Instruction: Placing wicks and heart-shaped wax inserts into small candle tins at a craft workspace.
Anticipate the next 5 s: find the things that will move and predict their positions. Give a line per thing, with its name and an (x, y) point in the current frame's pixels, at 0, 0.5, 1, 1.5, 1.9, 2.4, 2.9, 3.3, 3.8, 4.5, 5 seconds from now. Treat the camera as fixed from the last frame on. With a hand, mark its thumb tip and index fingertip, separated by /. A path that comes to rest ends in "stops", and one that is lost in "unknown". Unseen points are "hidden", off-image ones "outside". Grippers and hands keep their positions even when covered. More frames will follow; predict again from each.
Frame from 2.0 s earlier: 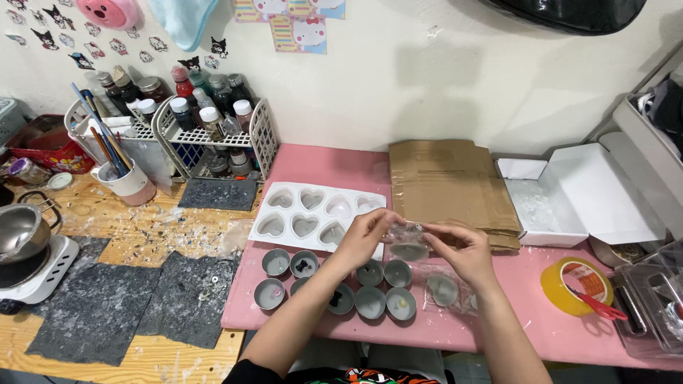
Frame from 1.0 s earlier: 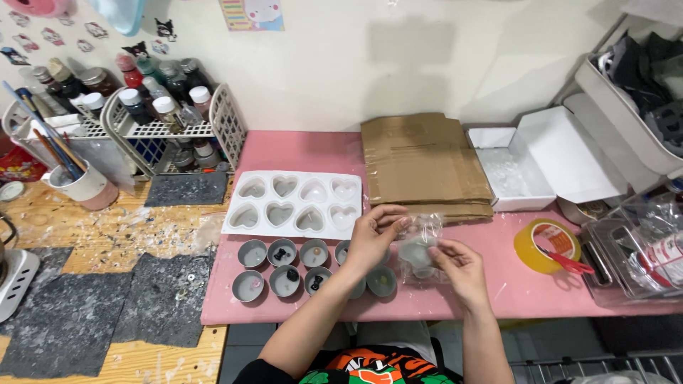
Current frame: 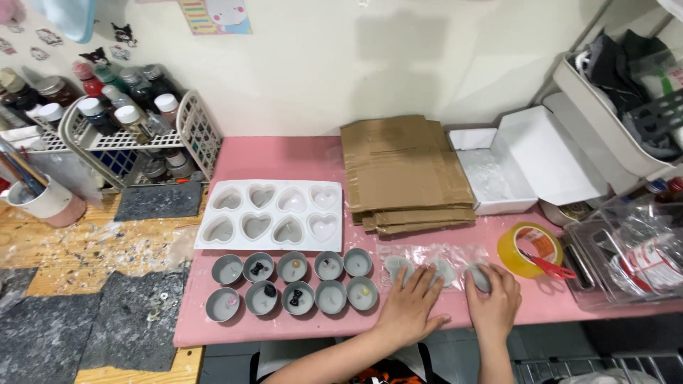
gray wax heart: (260, 195) (260, 195) (260, 195) (260, 195) (260, 195) (262, 195) (272, 163) (330, 209) (377, 234) (388, 242) (393, 240)
small clear printed plastic bag: hidden hidden hidden hidden hidden hidden hidden hidden hidden (485, 174) (513, 154)
left hand: (448, 318)/(439, 277) (397, 322)/(405, 305) (253, 216)/(243, 198) (270, 205)/(255, 178) (272, 204)/(260, 175) (275, 205)/(255, 178) (276, 202)/(249, 177) (324, 217)/(327, 203) (373, 241)/(374, 232) (384, 247)/(383, 239) (391, 236)/(390, 235)
right hand: (467, 277)/(480, 267) (426, 260)/(432, 244) (276, 190)/(278, 174) (273, 178)/(279, 178) (269, 177)/(270, 166) (265, 187)/(268, 186) (286, 155)/(284, 157) (348, 202)/(345, 198) (444, 206)/(441, 200) (489, 175)/(505, 159) (519, 166)/(539, 149)

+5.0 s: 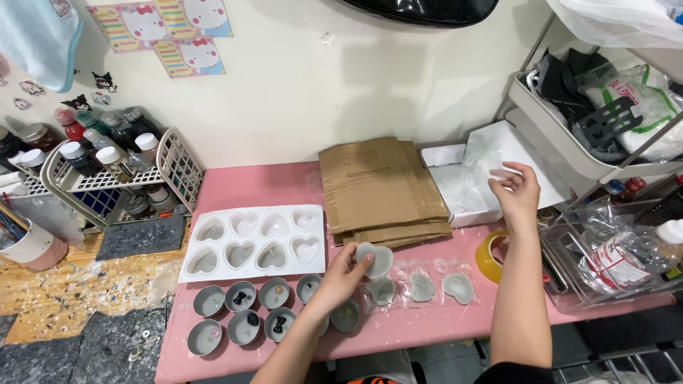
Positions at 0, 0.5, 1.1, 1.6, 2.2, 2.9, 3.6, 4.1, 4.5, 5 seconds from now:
gray wax heart: (374, 260) (354, 284) (324, 289) (329, 285) (308, 258) hidden hidden hidden hidden hidden
small clear printed plastic bag: (482, 171) (392, 230) (363, 240) (371, 269) (364, 240) (360, 252) (352, 260) (360, 253) (352, 260) (346, 260)
left hand: (371, 257)/(371, 255) (363, 251)/(369, 235) (321, 253)/(342, 257) (348, 253)/(345, 243) (318, 228)/(311, 220) (334, 250)/(341, 228) (343, 248)/(344, 244) (326, 241)/(328, 234) (336, 252)/(328, 236) (326, 256)/(330, 247)
right hand: (489, 182)/(505, 164) (416, 228)/(419, 213) (397, 226)/(403, 212) (353, 247)/(349, 238) (381, 238)/(378, 232) (371, 245)/(369, 236) (366, 257)/(360, 246) (382, 251)/(382, 241) (369, 252)/(367, 225) (346, 239)/(344, 236)

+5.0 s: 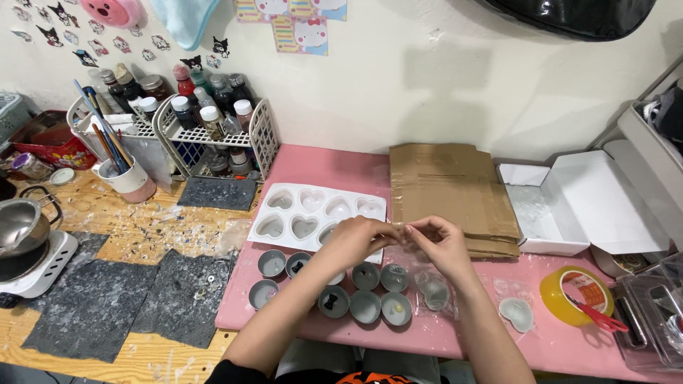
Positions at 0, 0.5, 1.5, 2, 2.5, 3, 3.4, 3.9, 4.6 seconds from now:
gray wax heart: hidden hidden (386, 223) (398, 237) (401, 246) (399, 249) (389, 251) (391, 251) (400, 240)
small clear printed plastic bag: (409, 252) (374, 247) (394, 241) (399, 241) (401, 247) (399, 249) (391, 251) (393, 248) (401, 233)
left hand: (392, 243)/(397, 234) (356, 229)/(367, 224) (383, 244)/(385, 225) (376, 241)/(396, 225) (389, 234)/(399, 228) (390, 237)/(396, 232) (389, 232)/(399, 226) (401, 226)/(404, 220) (401, 215)/(397, 191)
right hand: (411, 231)/(408, 228) (368, 245)/(373, 240) (409, 229)/(407, 218) (414, 235)/(405, 224) (414, 243)/(402, 233) (411, 246)/(406, 238) (401, 247)/(396, 238) (404, 247)/(402, 237) (417, 232)/(415, 226)

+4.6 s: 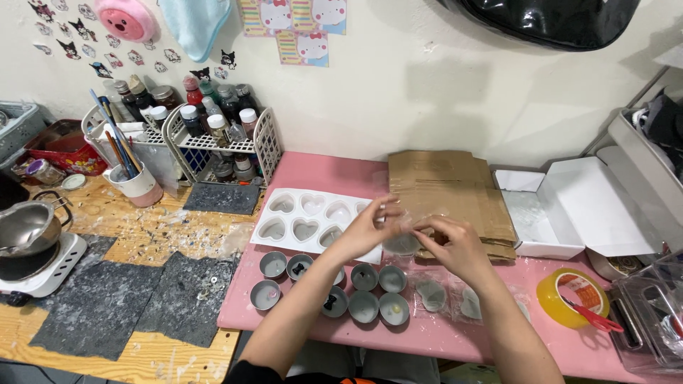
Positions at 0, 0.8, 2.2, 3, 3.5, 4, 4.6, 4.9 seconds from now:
gray wax heart: (400, 244) (405, 249) (411, 258) (416, 256) (423, 274) (496, 299) stops
small clear printed plastic bag: (401, 238) (407, 241) (412, 251) (416, 253) (425, 269) (494, 292) stops
left hand: (401, 220)/(397, 197) (396, 232)/(394, 234) (394, 230)/(406, 225) (411, 238)/(407, 227) (416, 247)/(415, 239) (479, 341)/(475, 298) (478, 346)/(475, 307) (477, 344)/(487, 309)
right hand: (416, 236)/(415, 230) (425, 237)/(424, 232) (442, 240)/(433, 236) (431, 243)/(432, 232) (435, 279)/(437, 270) (513, 294)/(522, 293) (537, 257)/(545, 261) (513, 211)/(544, 202)

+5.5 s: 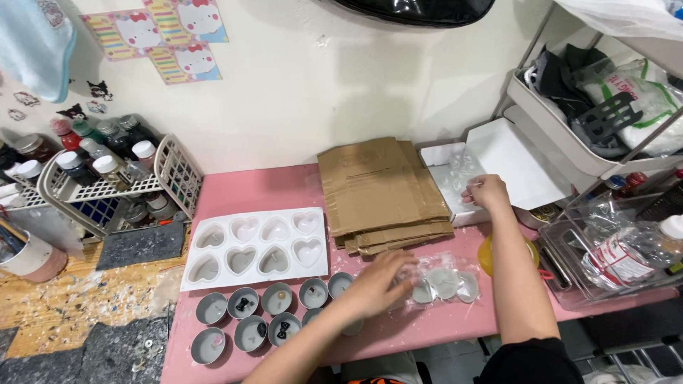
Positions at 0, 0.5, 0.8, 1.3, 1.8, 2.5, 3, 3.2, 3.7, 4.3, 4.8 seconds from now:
small clear printed plastic bag: (463, 176) (436, 207) (392, 224) (365, 240) (351, 253) (344, 268) (339, 276) (339, 276) (330, 293) (244, 290) (209, 298)
left hand: (415, 284)/(416, 261) (415, 241)/(409, 220) (378, 236)/(382, 232) (344, 248)/(347, 245) (338, 248)/(340, 242) (337, 257)/(324, 243) (318, 258)/(320, 256) (317, 263)/(312, 251) (308, 275)/(290, 267) (223, 272)/(229, 261) (180, 255)/(192, 255)
right hand: (468, 186)/(469, 184) (453, 228)/(449, 225) (411, 252)/(410, 250) (384, 242)/(382, 234) (344, 265)/(362, 233) (360, 259)/(356, 254) (359, 259)/(355, 254) (356, 259)/(352, 254) (341, 274)/(338, 257) (292, 246)/(290, 244) (250, 230)/(253, 213)

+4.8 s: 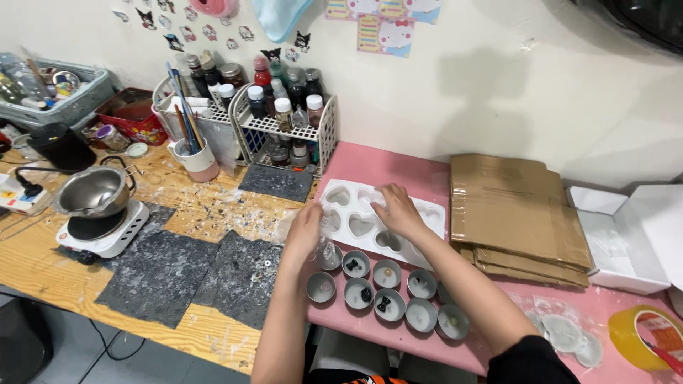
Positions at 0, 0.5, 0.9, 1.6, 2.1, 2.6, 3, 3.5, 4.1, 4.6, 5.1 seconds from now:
gray wax heart: (338, 196) (338, 196) (338, 196) (342, 201) (376, 182) (434, 251) (440, 256) (443, 255) (450, 254) (436, 276) (435, 276)
small clear printed plastic bag: (327, 252) (329, 255) (333, 255) (333, 251) (349, 257) (420, 259) (434, 264) (436, 267) (442, 262) (432, 279) (431, 278)
left hand: (317, 205)/(323, 208) (350, 223)/(327, 189) (351, 221)/(326, 187) (353, 217)/(323, 188) (355, 214)/(343, 203) (429, 233)/(429, 231) (445, 249)/(438, 236) (440, 256)/(445, 245) (438, 259)/(441, 255) (431, 261)/(434, 257) (430, 261)/(430, 254)
right hand: (372, 205)/(378, 191) (342, 184)/(355, 183) (346, 178)/(354, 178) (338, 188)/(339, 187) (386, 176)/(385, 178) (457, 240)/(463, 235) (459, 242)/(453, 241) (462, 246)/(455, 244) (462, 251)/(454, 240) (450, 268)/(443, 261) (442, 266)/(434, 259)

